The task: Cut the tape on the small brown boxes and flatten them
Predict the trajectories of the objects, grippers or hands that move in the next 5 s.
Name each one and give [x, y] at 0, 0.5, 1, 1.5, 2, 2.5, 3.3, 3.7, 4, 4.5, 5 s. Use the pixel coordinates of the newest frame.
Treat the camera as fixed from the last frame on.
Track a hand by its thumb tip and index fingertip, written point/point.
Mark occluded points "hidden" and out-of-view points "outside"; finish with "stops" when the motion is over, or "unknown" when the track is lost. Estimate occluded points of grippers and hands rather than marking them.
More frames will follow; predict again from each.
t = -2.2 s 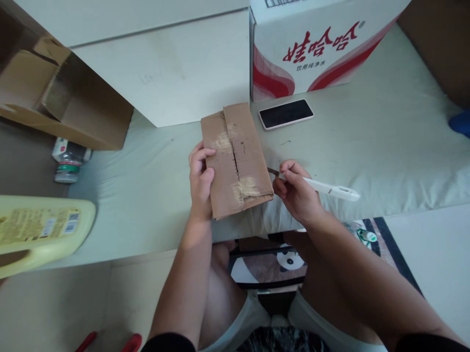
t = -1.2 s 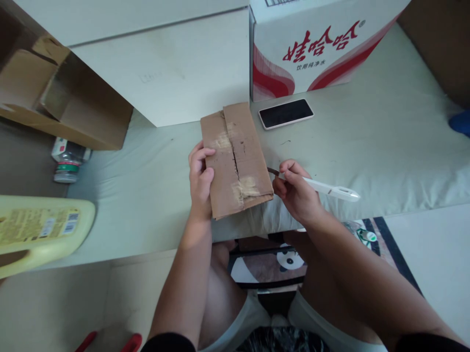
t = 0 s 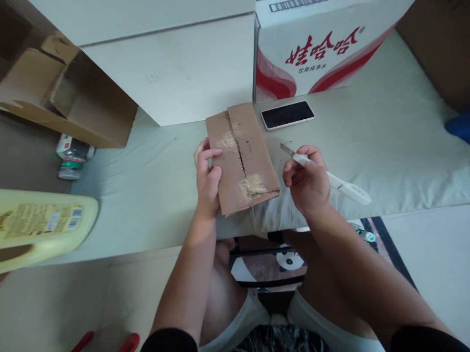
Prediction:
small brown cardboard box with torn tape patches: [242, 159] [251, 167] [252, 167] [253, 167] [252, 167] [252, 167] [254, 167] [245, 162] [224, 160] [248, 152] [244, 149]
white utility knife: [327, 176] [359, 185] [360, 197] [349, 210] [353, 209] [350, 215] [374, 194] [342, 171] [311, 172] [306, 171] [309, 168]
left hand: [220, 170]/[219, 156] [239, 183]/[245, 163] [238, 184]/[241, 166] [237, 183]/[241, 163] [237, 182]/[241, 163] [237, 180]/[243, 162] [236, 180]/[242, 163] [221, 176]/[228, 159] [186, 162]/[191, 155] [221, 156]/[216, 153] [208, 160]/[205, 152]
right hand: [303, 159]/[303, 155] [291, 171]/[297, 180] [295, 183]/[296, 197] [294, 191]/[291, 194] [300, 195]/[302, 200] [297, 200]/[302, 208] [339, 187]/[344, 194] [332, 155]/[326, 159] [296, 164]/[293, 156] [287, 166]/[292, 154] [295, 165]/[297, 152]

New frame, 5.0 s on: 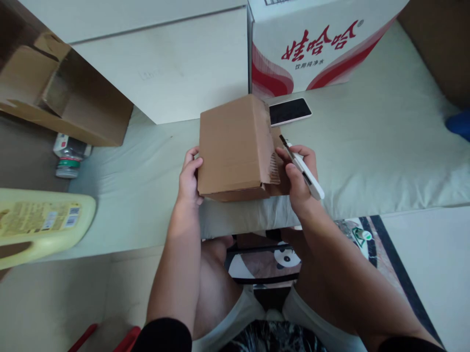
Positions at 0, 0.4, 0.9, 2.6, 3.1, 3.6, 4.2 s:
small brown cardboard box with torn tape patches: [238, 149] [241, 143] [247, 148] [197, 179] [211, 167] [219, 151] [225, 145]
white utility knife: [303, 168] [311, 170] [293, 177] [262, 182] [250, 195] stops
left hand: [201, 159]/[199, 151] [200, 161]/[201, 151] [218, 162]/[217, 157] [142, 156]/[148, 148] unknown
right hand: [287, 165]/[290, 152] [292, 167]/[297, 150] [266, 190]/[278, 157] [269, 181]/[257, 167] [248, 202]/[237, 195] [262, 186]/[255, 156] [270, 175]/[264, 152]

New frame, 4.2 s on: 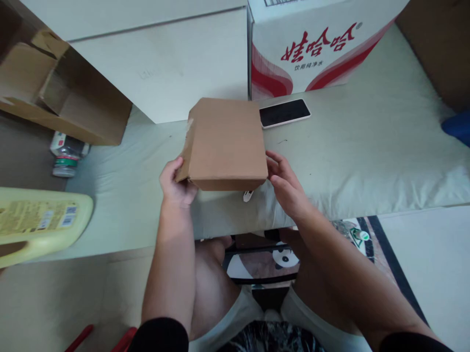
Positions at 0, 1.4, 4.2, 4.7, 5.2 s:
small brown cardboard box with torn tape patches: [224, 145] [230, 143] [262, 203] [224, 159] [226, 155]
left hand: [179, 155]/[191, 155] [164, 151]/[188, 150] [215, 168]/[206, 177] [167, 151]/[186, 160] [185, 157]/[184, 152]
right hand: [269, 175]/[263, 152] [260, 180]/[281, 136] unknown

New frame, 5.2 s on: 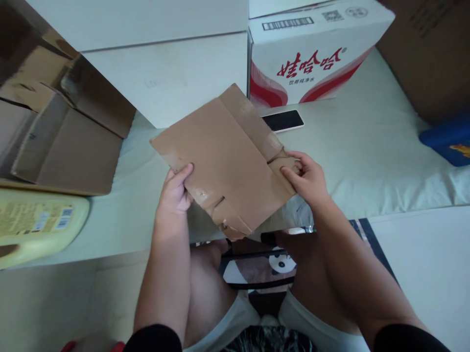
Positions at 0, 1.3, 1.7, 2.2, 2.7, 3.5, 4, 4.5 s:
small brown cardboard box with black print: [60, 142] [60, 142] [60, 142] [60, 142] [60, 142] [226, 142] [213, 186] [207, 178]
left hand: [187, 160]/[186, 156] [190, 157]/[204, 162] [181, 155]/[194, 160] [129, 173]/[142, 178] [104, 190]/[116, 200] [102, 185]/[99, 189] unknown

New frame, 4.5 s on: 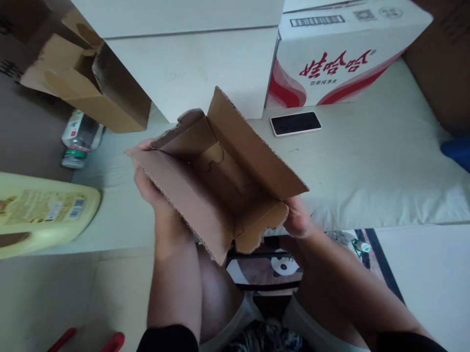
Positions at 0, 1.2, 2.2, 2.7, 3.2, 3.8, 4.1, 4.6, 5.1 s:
small brown cardboard box with black print: [217, 176] [223, 181] [214, 178] [205, 178] [216, 127] [246, 152] [225, 164] [220, 182] [223, 181]
left hand: [146, 154]/[158, 146] [189, 152]/[182, 149] [170, 163]/[176, 154] unknown
right hand: [301, 227]/[258, 181] [258, 193]/[254, 189] [265, 181]/[253, 177] [268, 189]/[253, 171] [251, 209]/[247, 175] [274, 186]/[266, 182] [260, 199]/[250, 200] [261, 189]/[255, 177] [269, 188]/[261, 176]

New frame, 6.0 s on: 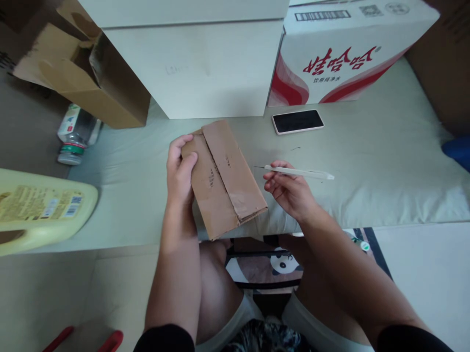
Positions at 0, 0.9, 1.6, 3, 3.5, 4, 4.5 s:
white utility knife: [296, 172] hidden hidden hidden [278, 240] [287, 241] [308, 253]
small brown cardboard box with black print: [223, 180] [226, 180] [230, 179] [231, 179] stops
left hand: [197, 151]/[191, 139] [197, 149]/[193, 142] [204, 153]/[199, 143] [204, 152]/[199, 143] [207, 153]/[202, 144] stops
right hand: [273, 176]/[274, 169] [274, 188]/[270, 174] [256, 203]/[254, 198] [253, 203]/[247, 203] [259, 210]/[255, 214] [261, 212]/[260, 218] [273, 219]/[271, 227]

